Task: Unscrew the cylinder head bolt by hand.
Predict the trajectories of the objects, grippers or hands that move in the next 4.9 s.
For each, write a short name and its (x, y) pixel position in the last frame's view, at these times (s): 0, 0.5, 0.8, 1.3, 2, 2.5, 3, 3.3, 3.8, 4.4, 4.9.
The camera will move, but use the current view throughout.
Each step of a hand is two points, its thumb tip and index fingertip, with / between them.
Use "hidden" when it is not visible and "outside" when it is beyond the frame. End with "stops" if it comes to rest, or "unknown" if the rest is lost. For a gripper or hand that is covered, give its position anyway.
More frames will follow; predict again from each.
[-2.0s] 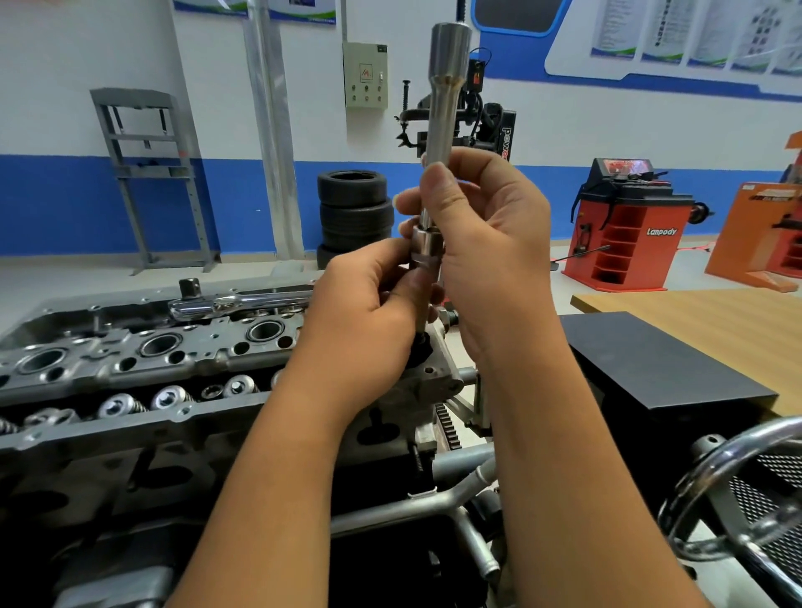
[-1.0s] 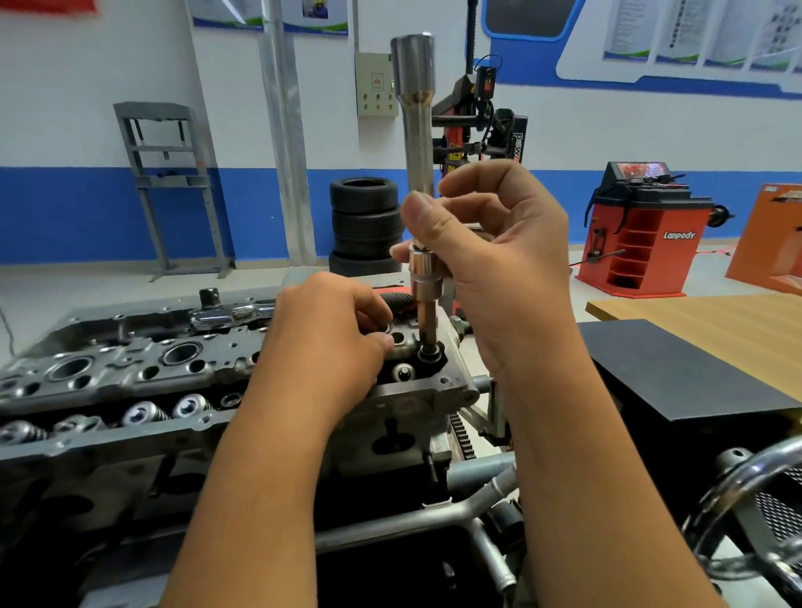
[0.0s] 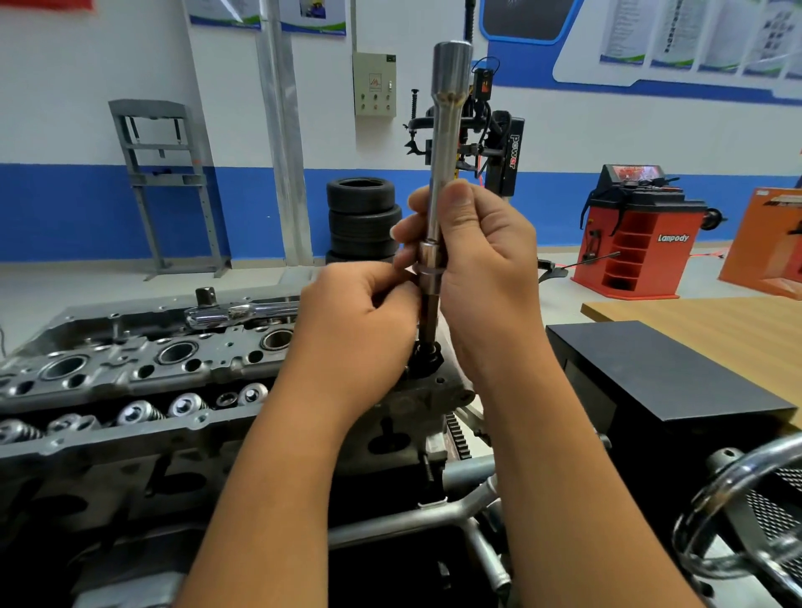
left hand: (415, 275)/(437, 299) (456, 292)/(468, 282) (450, 290)/(458, 255) (433, 279)/(452, 263) (442, 280)/(459, 268) (446, 282)/(450, 261) (433, 282)/(453, 264) (437, 278)/(466, 262) (439, 301)/(457, 263) (451, 310)/(440, 282) (452, 308)/(438, 281)
right hand: (453, 187)/(412, 211) (443, 179)/(427, 212) (430, 190)/(428, 216) (447, 191)/(407, 229) (439, 189)/(433, 220) (433, 189)/(433, 218) (441, 186)/(426, 218) (453, 185)/(413, 220) (440, 191)/(417, 220) (421, 201)/(410, 230) (414, 207)/(421, 221)

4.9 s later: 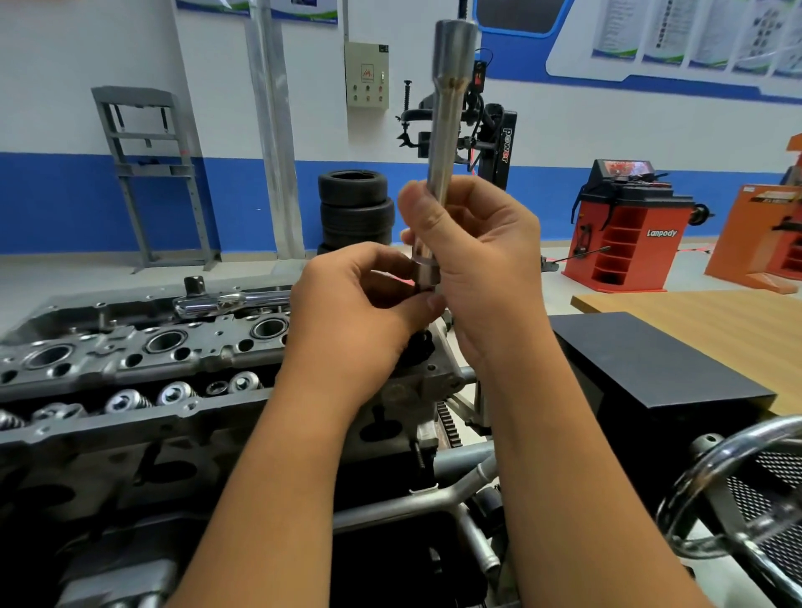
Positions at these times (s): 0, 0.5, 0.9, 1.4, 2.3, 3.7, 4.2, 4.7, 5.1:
steel extension bar with bit socket: (439, 177) (433, 176) (429, 176) (440, 173) (444, 176) (431, 177) (412, 175) (437, 177) (439, 175)
left hand: (443, 296)/(430, 269) (436, 261)/(444, 244) (429, 260)/(443, 247) (423, 264)/(443, 237) (424, 270)/(459, 245) (428, 284)/(448, 265) (424, 268)/(442, 250) (440, 280)/(450, 262) (443, 288)/(448, 259)
right hand: (406, 194)/(413, 208) (412, 183)/(424, 204) (430, 174)/(407, 203) (435, 179)/(402, 207) (449, 173)/(415, 209) (432, 180)/(428, 203) (402, 191)/(415, 204) (417, 185)/(425, 209) (419, 172)/(425, 201)

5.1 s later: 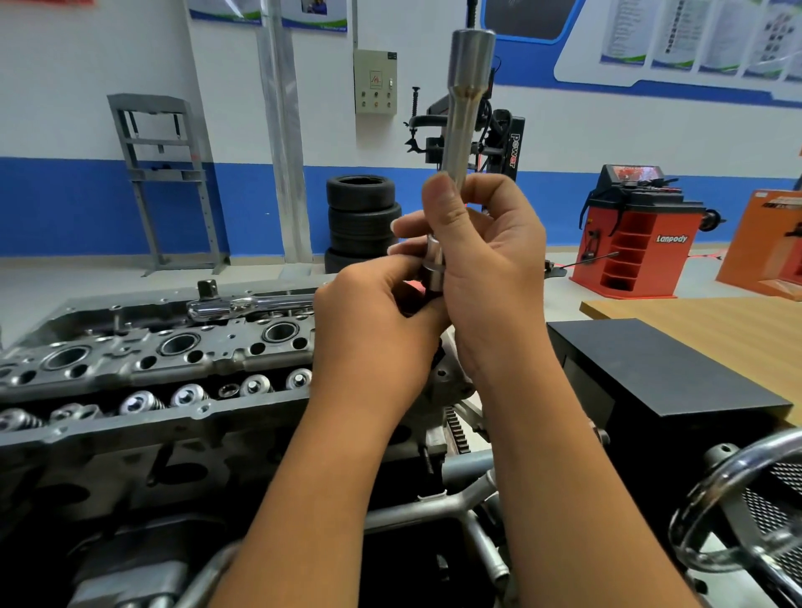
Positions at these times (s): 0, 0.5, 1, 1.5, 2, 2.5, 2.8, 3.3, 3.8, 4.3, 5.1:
steel extension bar with bit socket: (451, 182) (457, 183) (456, 182) (450, 184) (450, 182) (446, 182) (448, 182) (431, 182) (432, 182) (437, 182) (448, 180)
left hand: (454, 293)/(460, 264) (452, 291)/(460, 264) (452, 297)/(466, 264) (443, 271)/(455, 252) (450, 281)/(456, 247) (450, 274)/(450, 246) (444, 273)/(467, 258) (431, 271)/(453, 262) (428, 282)/(449, 255) (429, 300)/(459, 260) (443, 276)/(466, 271)
right hand: (431, 179)/(437, 207) (438, 172)/(434, 204) (433, 176)/(439, 204) (432, 179)/(429, 203) (431, 171)/(440, 197) (433, 174)/(436, 199) (473, 178)/(431, 211) (445, 183)/(412, 217) (445, 186)/(408, 218) (442, 183)/(414, 210) (455, 177)/(417, 218)

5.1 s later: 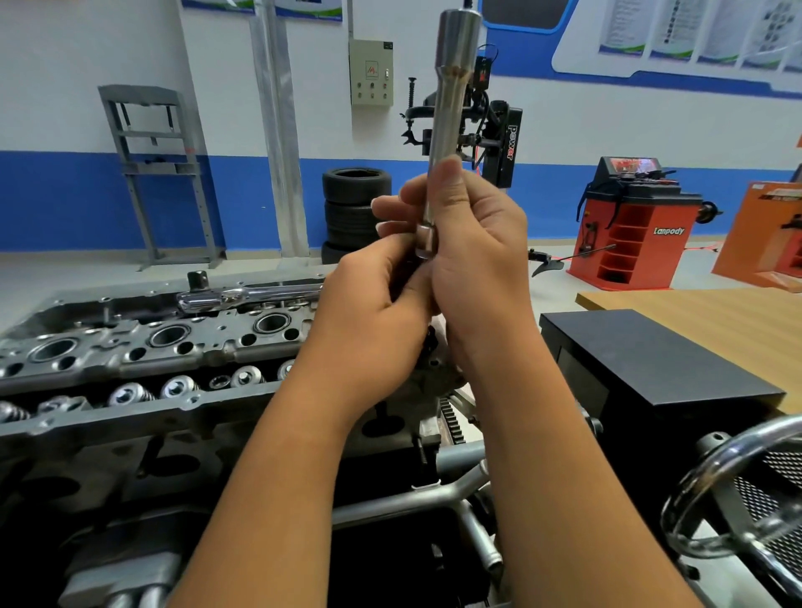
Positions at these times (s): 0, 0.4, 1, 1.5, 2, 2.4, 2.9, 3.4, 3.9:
steel extension bar with bit socket: (440, 167) (432, 168) (443, 165) (431, 166) (420, 172) (431, 169) (409, 167) (407, 170) (424, 168)
left hand: (435, 266)/(458, 260) (416, 242)/(442, 245) (438, 257)/(458, 250) (436, 255)/(436, 243) (449, 264)/(433, 240) (431, 252)/(436, 242) (435, 254)/(429, 214) (408, 249)/(426, 218) (425, 245)/(449, 236)
right hand: (447, 164)/(409, 206) (445, 160)/(410, 203) (464, 117)/(420, 158) (437, 133)/(412, 163) (404, 142)/(415, 153) (415, 126)/(417, 148) (409, 119)/(413, 158) (398, 130)/(408, 148) (413, 122)/(411, 147)

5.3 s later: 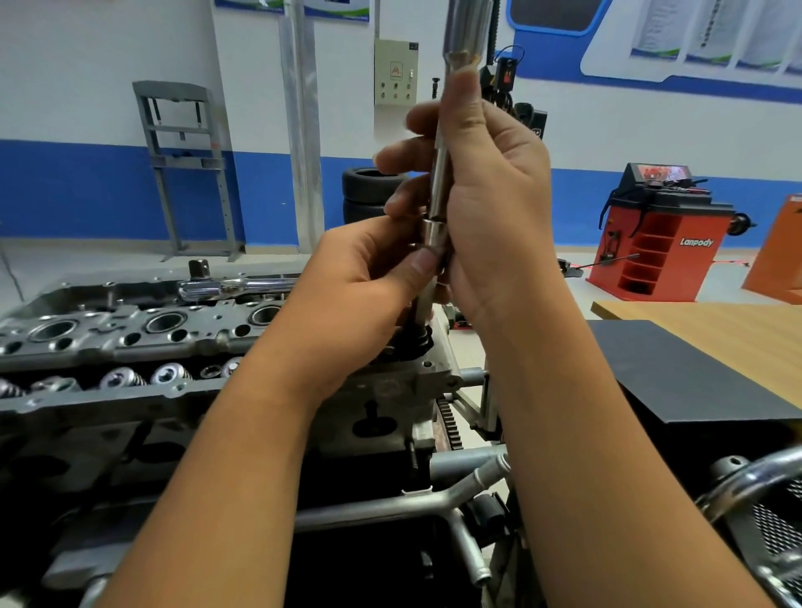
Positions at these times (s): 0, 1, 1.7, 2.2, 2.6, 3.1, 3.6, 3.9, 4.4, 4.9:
steel extension bar with bit socket: (444, 157) (431, 154) (424, 153) (441, 155) (425, 155) (438, 160) (442, 157) stops
left hand: (431, 256)/(452, 232) (416, 245)/(438, 226) (430, 239)/(445, 240) (428, 244)/(458, 242) (424, 241)/(450, 249) (423, 236)/(451, 254) (422, 245)/(453, 247) (454, 256)/(450, 244) (439, 248)/(449, 240) (430, 250)/(455, 242)
right hand: (453, 84)/(411, 137) (436, 102)/(410, 145) (426, 101)/(419, 140) (444, 95)/(415, 143) (425, 105)/(419, 142) (424, 113)/(422, 152) (448, 100)/(423, 140) (433, 99)/(435, 138) (438, 98)/(426, 136) (456, 89)/(421, 134)

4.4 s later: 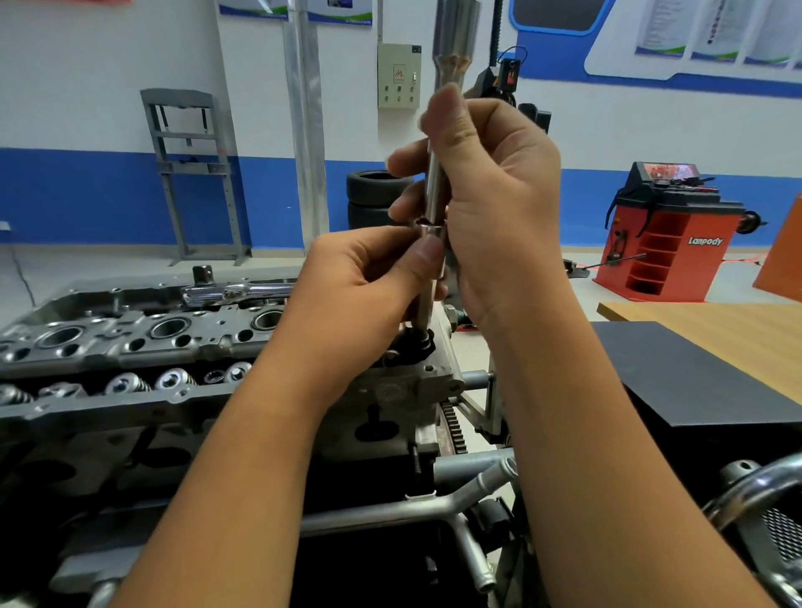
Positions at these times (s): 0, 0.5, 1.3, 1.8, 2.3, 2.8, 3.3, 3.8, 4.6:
steel extension bar with bit socket: (440, 160) (445, 159) (434, 160) (447, 162) (428, 161) (431, 163) (415, 151) (430, 164) (444, 166)
left hand: (439, 252)/(449, 244) (430, 254)/(455, 246) (440, 249)/(448, 240) (430, 252)/(458, 238) (416, 249)/(450, 242) (401, 245)/(439, 244) (403, 225)/(422, 249) (415, 239)/(443, 243) (421, 254)/(447, 239)
right hand: (435, 102)/(424, 141) (454, 93)/(420, 139) (424, 110)/(421, 145) (441, 99)/(422, 148) (432, 110)/(420, 150) (445, 109)/(406, 161) (413, 105)/(419, 146) (412, 115)/(420, 146) (440, 114)/(414, 163)

